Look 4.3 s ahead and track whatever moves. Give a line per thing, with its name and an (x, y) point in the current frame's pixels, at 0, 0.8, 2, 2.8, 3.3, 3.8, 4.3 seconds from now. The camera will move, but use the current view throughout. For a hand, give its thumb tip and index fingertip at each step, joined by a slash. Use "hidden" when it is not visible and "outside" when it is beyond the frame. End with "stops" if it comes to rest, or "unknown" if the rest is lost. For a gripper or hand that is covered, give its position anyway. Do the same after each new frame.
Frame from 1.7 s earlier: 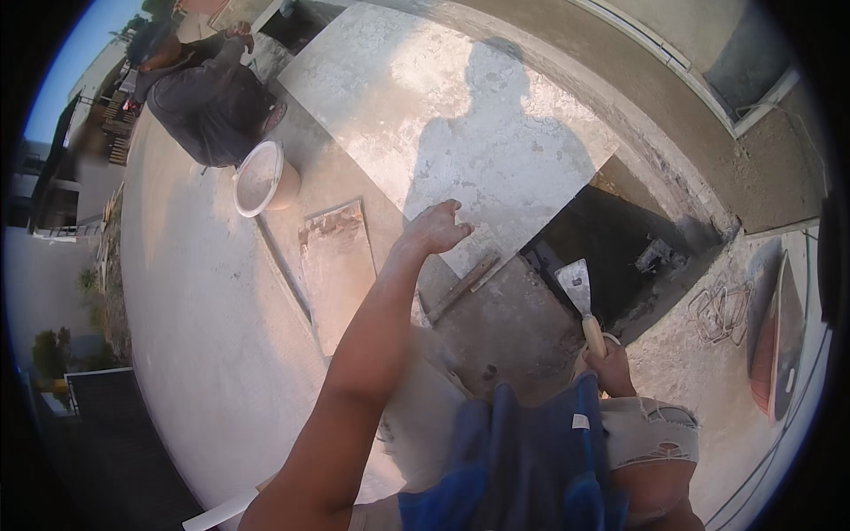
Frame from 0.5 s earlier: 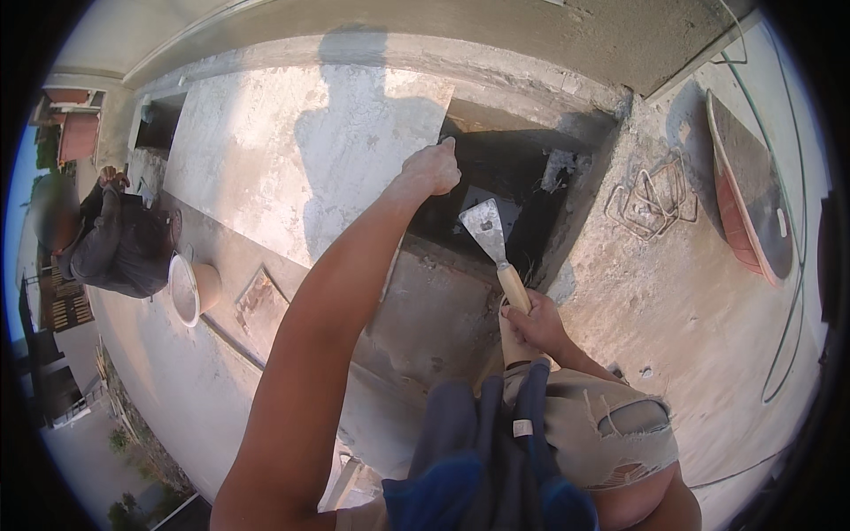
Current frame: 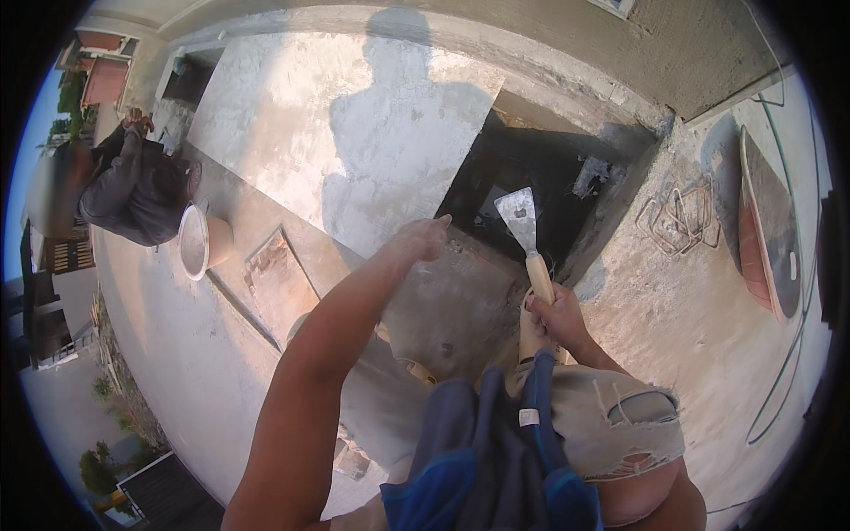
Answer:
metal scraper with wooden handle: (530, 250) (531, 247) (603, 241) (579, 233) (523, 257) hidden hidden
left hand: (435, 249)/(442, 214) (451, 317)/(452, 274) (456, 304)/(454, 260) (462, 288)/(463, 265) stops
right hand: (529, 299)/(533, 302) (528, 297)/(533, 300) (613, 292)/(631, 282) (580, 289)/(593, 283) (537, 305)/(546, 295) unknown

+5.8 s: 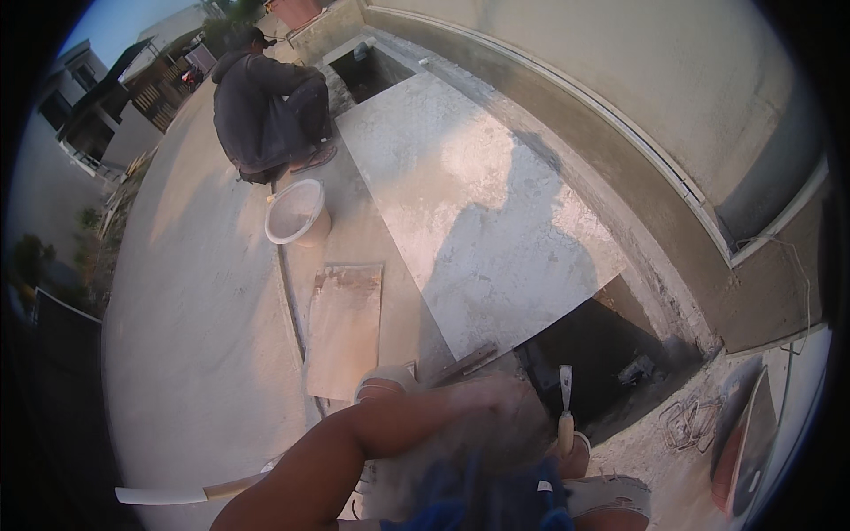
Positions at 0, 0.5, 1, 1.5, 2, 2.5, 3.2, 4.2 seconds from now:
metal scraper with wooden handle: (566, 409) (554, 414) (687, 375) (184, 237) (135, 237) (146, 194) (211, 145) (226, 90)
left hand: (510, 408)/(519, 395) (478, 443)/(474, 419) (363, 505)/(345, 457) (170, 278)/(182, 294) (129, 242)/(138, 262) (125, 185)/(132, 204) (151, 193)/(155, 206) (187, 135)/(195, 134)
right hand: (554, 448)/(566, 442) (550, 453)/(562, 446) (682, 467)/(681, 470) (119, 187)/(153, 163) (106, 236)/(123, 226) (145, 197)/(155, 192) (209, 144)/(218, 143) (217, 96)/(220, 103)

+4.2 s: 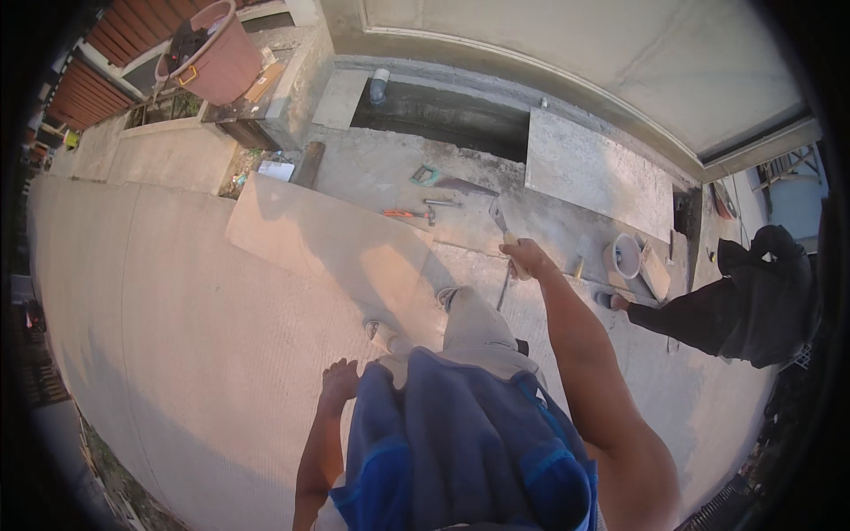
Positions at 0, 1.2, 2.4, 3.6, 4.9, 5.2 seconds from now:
metal scraper with wooden handle: (505, 230) (552, 322) (569, 245) (563, 205) (534, 170) (511, 156)
left hand: (365, 377)/(350, 362) (390, 341)/(384, 343) (419, 235)/(414, 239) (424, 213)/(416, 221) (282, 139)/(281, 147) (307, 133)/(308, 138)
right hand: (501, 249)/(509, 253) (540, 334)/(539, 342) (565, 255)/(565, 265) (561, 210)/(561, 223) (530, 168)/(527, 177) (503, 157)/(503, 169)

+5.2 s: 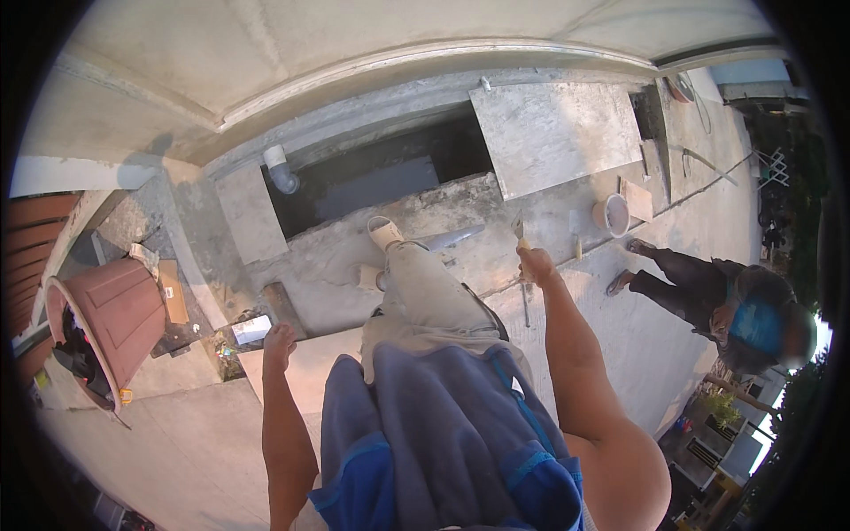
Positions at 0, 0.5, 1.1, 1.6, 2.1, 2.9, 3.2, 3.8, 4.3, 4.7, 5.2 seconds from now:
metal scraper with wooden handle: (522, 240) (446, 231) (412, 182) (448, 299) (446, 256) (413, 274) (401, 282) (401, 316) (400, 312) (401, 306) (400, 304)
left hand: (285, 325)/(286, 322) (311, 349)/(311, 347) (288, 278)/(292, 278) (262, 292)/(264, 293) (275, 318)/(278, 319) (277, 349)/(281, 347) (276, 343)/(280, 341) (278, 346)/(279, 344) (275, 361)/(272, 356) (290, 385)/(290, 383) (269, 337)/(264, 333)
right hand: (516, 249)/(518, 260) (440, 244)/(448, 256) (412, 215)/(422, 217) (444, 305)/(449, 311) (425, 277)/(431, 281) (405, 303)/(404, 306) (401, 311)/(410, 304) (400, 348)/(410, 346) (405, 339)/(409, 340) (412, 340)/(416, 338) (404, 333)/(411, 329)

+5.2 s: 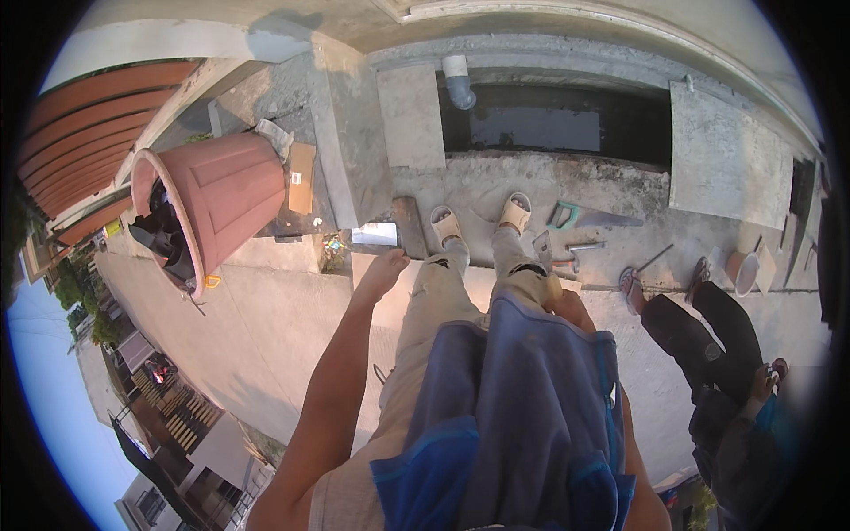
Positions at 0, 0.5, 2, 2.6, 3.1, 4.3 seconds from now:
metal scraper with wooden handle: (550, 271) (488, 203) (472, 212) (472, 212) hidden hidden
small gray rectangular tile: (412, 117) (412, 117) (412, 119) (479, 116) (480, 129) (457, 140)
left hand: (407, 260)/(399, 252) (338, 158)/(321, 149) (332, 99)/(296, 95) stops
right hand: (545, 303)/(551, 300) (496, 224)/(505, 214) (444, 118)/(450, 132) (521, 120)/(524, 136) (522, 129)/(530, 145) (489, 156)/(494, 156)

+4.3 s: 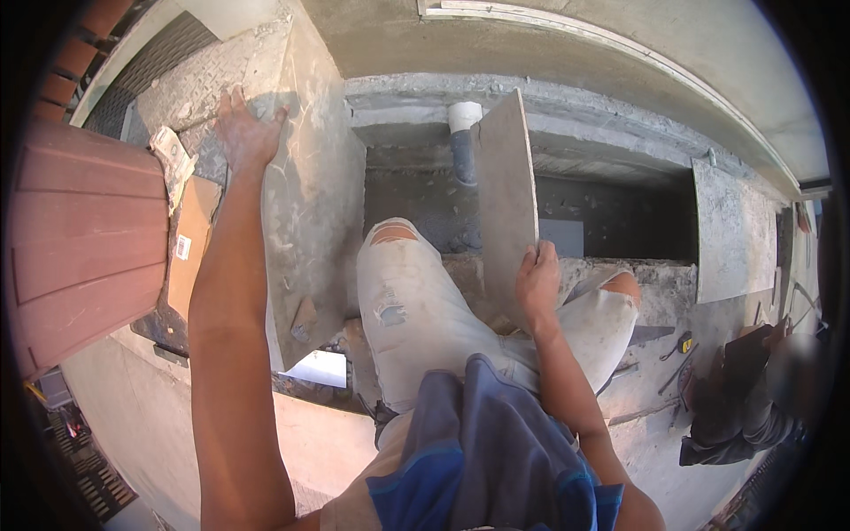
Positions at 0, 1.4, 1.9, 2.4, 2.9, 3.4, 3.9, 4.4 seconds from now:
small gray rectangular tile: (507, 206) (528, 183) (530, 181) (524, 182) (518, 179) (516, 179) stops
left hand: (283, 107)/(234, 87) (272, 101)/(247, 85) (267, 99)/(241, 81) (275, 101)/(253, 86) stops
right hand: (530, 249)/(536, 249) (492, 244)/(502, 242) stops

